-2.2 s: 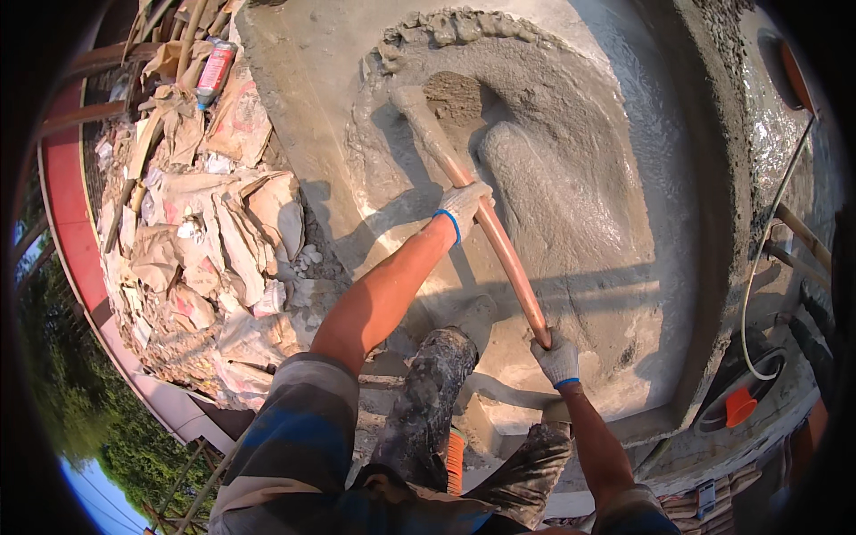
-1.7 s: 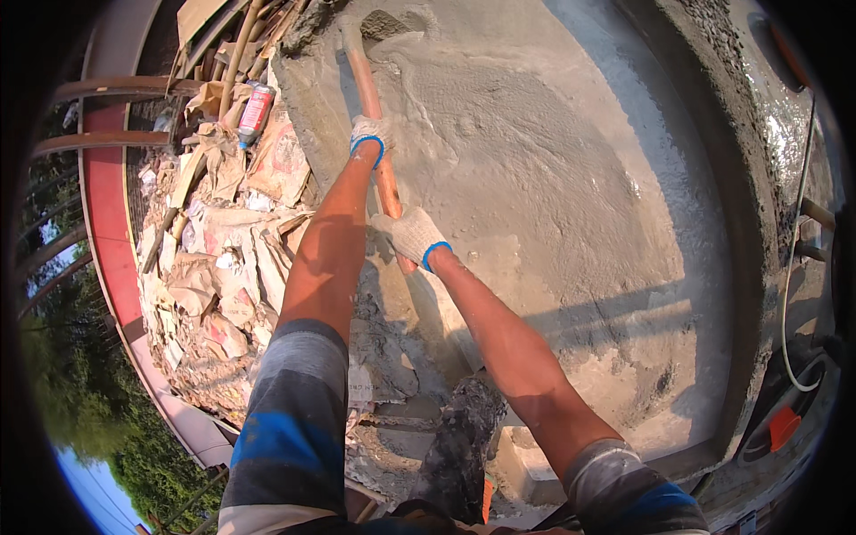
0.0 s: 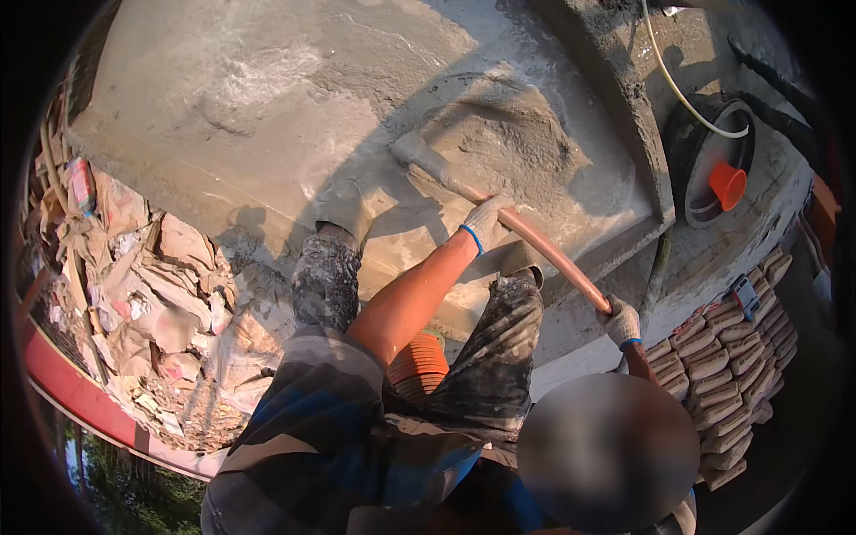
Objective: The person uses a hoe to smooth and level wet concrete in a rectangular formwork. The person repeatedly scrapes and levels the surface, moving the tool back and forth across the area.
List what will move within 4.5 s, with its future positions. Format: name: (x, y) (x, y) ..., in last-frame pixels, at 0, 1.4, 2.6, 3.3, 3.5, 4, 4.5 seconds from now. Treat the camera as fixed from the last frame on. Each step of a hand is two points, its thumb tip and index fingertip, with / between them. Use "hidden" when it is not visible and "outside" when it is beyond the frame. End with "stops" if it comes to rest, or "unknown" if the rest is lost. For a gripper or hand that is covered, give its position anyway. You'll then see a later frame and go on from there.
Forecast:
wooden-handled hoe: (504, 214) (251, 138) (482, 209) (181, 114) (149, 138) (262, 142) (462, 200)
left hand: (515, 198)/(514, 202) (274, 134)/(267, 136) (485, 193)/(487, 195) (180, 85)/(184, 93) (161, 116)/(164, 124) (281, 127)/(276, 137) (445, 153)/(444, 155)
right hand: (602, 310)/(606, 304) (293, 212)/(307, 215) (589, 296)/(591, 289) (255, 180)/(267, 165) (178, 201)/(201, 194) (299, 207)/(313, 211) (559, 301)/(562, 296)

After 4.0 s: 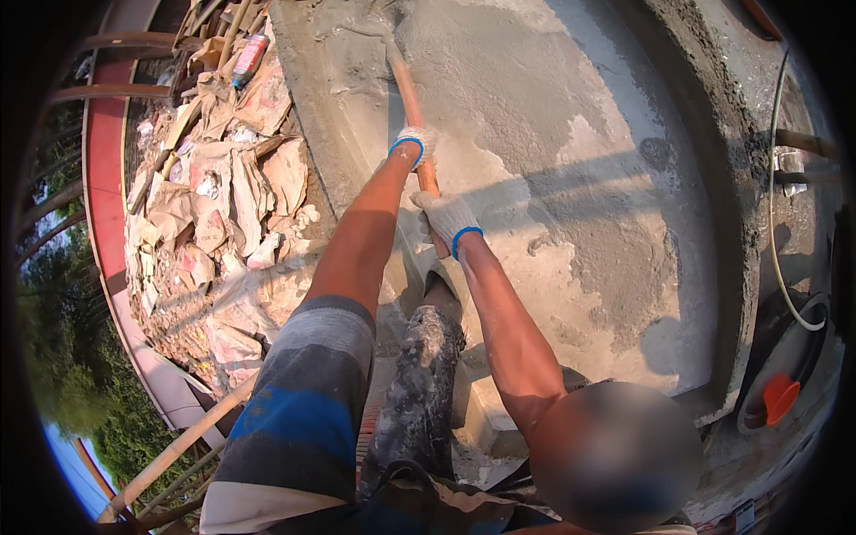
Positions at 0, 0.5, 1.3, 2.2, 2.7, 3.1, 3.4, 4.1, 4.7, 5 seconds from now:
wooden-handled hoe: (416, 131) (559, 289) (503, 233) (313, 41) (391, 98) (514, 179) (601, 336) (587, 340) (397, 94) (321, 47)
left hand: (436, 137)/(424, 146) (562, 245)/(558, 248) (510, 208)/(510, 215) (333, 53)/(327, 63) (407, 132)/(398, 132) (527, 181)/(527, 190) (610, 310)/(605, 314) (605, 326)/(602, 333) (409, 81)/(410, 90) (342, 46)/(334, 59)
right hand: (413, 196)/(420, 213) (599, 441)/(601, 441) (575, 384)/(587, 383) (303, 81)/(312, 96) (388, 161)/(394, 180) (551, 306)/(554, 316) (630, 462)/(639, 452) (630, 481)/(637, 477) (444, 216)/(463, 216) (332, 110)/(355, 112)

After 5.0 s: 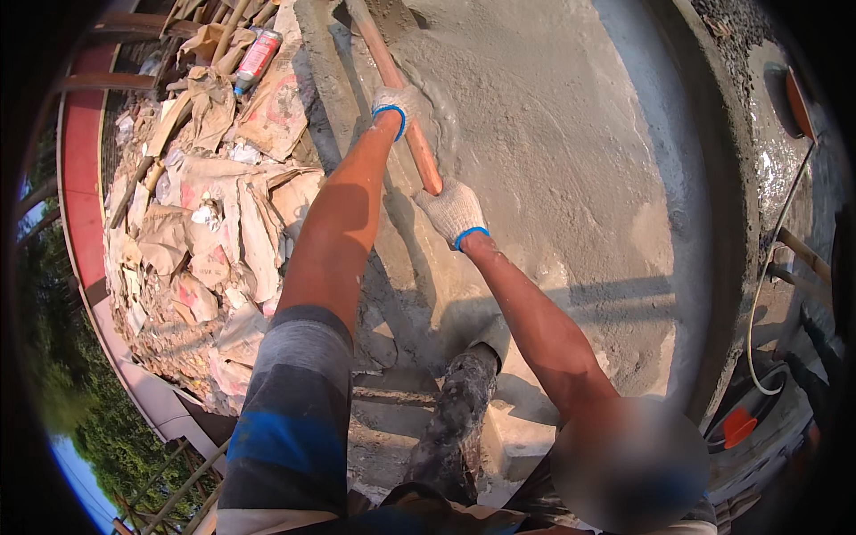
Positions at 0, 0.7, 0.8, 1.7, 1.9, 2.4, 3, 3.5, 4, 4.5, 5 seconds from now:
wooden-handled hoe: (395, 88) (488, 213) (530, 243) (618, 474) (632, 446) (617, 316) (424, 67) (432, 136) (584, 319) (623, 446) (623, 338)
left hand: (415, 88)/(397, 97) (500, 239)/(487, 244) (541, 266)/(532, 274) (634, 482)/(631, 479) (643, 444)/(640, 446) (632, 315)/(627, 315) (442, 77)/(423, 84) (434, 161)/(422, 162) (587, 332)/(572, 330) (632, 432)/(627, 432) (637, 332)/(631, 332)
right hand: (416, 194)/(437, 195) (492, 305)/(495, 310) (526, 336)/(527, 339) outside (614, 534)/(620, 530) (603, 456)/(613, 453) (439, 155)/(460, 169) (441, 225)/(448, 241) (587, 416)/(584, 417) (608, 530)/(611, 527) (621, 462)/(628, 459)

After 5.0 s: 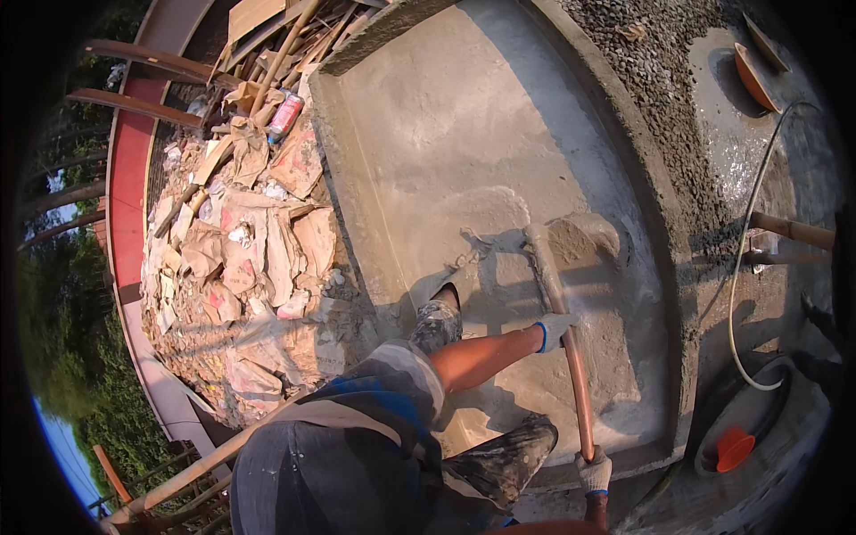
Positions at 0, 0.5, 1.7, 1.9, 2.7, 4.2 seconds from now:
wooden-handled hoe: (566, 328) (465, 98) (516, 257) (549, 352) (578, 451) (475, 64)
left hand: (579, 321)/(576, 324) (466, 86)/(464, 95) (532, 271)/(521, 272) (551, 290)/(546, 294) (579, 447)/(585, 441) (484, 75)/(476, 80)
right hand: (578, 456)/(587, 455) (490, 198)/(503, 200) (516, 323)/(514, 336) (549, 432)/(550, 433) outside (461, 98)/(459, 112)

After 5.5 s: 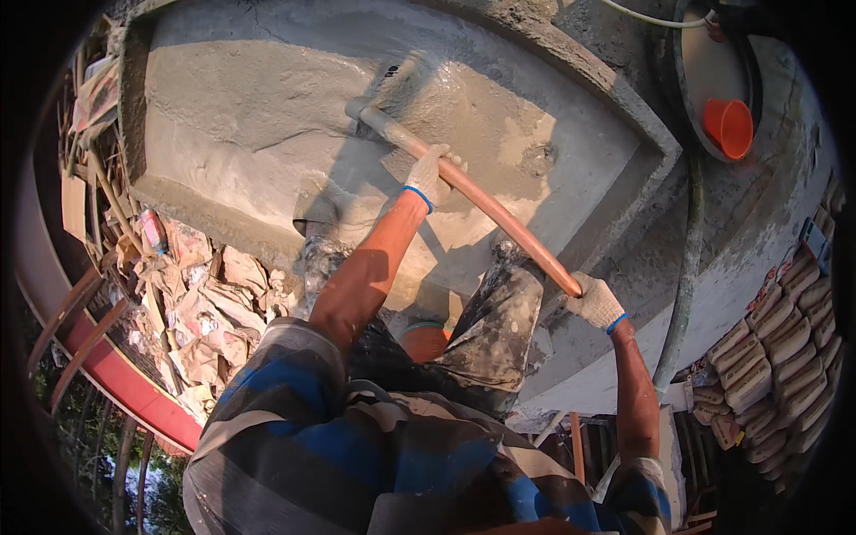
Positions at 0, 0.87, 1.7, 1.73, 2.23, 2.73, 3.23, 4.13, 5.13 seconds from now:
wooden-handled hoe: (455, 177) (243, 200) (188, 214) (196, 213) (224, 243) (397, 295) (415, 303) (174, 121) (228, 39)
left hand: (439, 144)/(442, 150) (205, 156)/(207, 159) (179, 234)/(183, 228) (181, 234)/(185, 229) (211, 286)/(217, 278) (366, 323)/(367, 316) (434, 353)/(434, 340) (172, 123)/(177, 125) (245, 27)/(253, 42)
right hand: (563, 298)/(568, 285) (377, 232)/(407, 201) (481, 378)/(481, 374) (500, 370)/(500, 365) (723, 217)/(716, 207) (715, 89)/(707, 84) unknown

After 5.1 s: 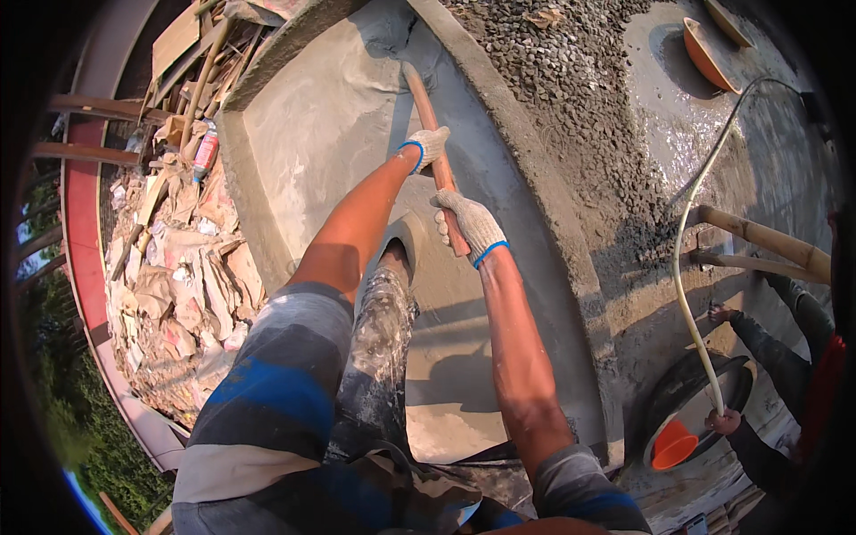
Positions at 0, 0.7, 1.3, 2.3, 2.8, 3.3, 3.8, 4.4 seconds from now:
wooden-handled hoe: (432, 138) (498, 322) (433, 192) (429, 148) (485, 297) (442, 295) (408, 296) (418, 300)
left hand: (450, 131)/(439, 144) (506, 289)/(501, 294) (438, 160)/(438, 167) (446, 158)/(442, 164) (498, 303)/(493, 303) (458, 314)/(454, 317) (433, 264)/(428, 268) (436, 276)/(427, 275)
right hand: (443, 195)/(437, 208) (512, 468)/(520, 456) (481, 352)/(494, 345) (437, 213)/(437, 226) (504, 384)/(502, 390) (413, 375)/(425, 381) (372, 390)/(388, 382) (396, 422)/(403, 415)

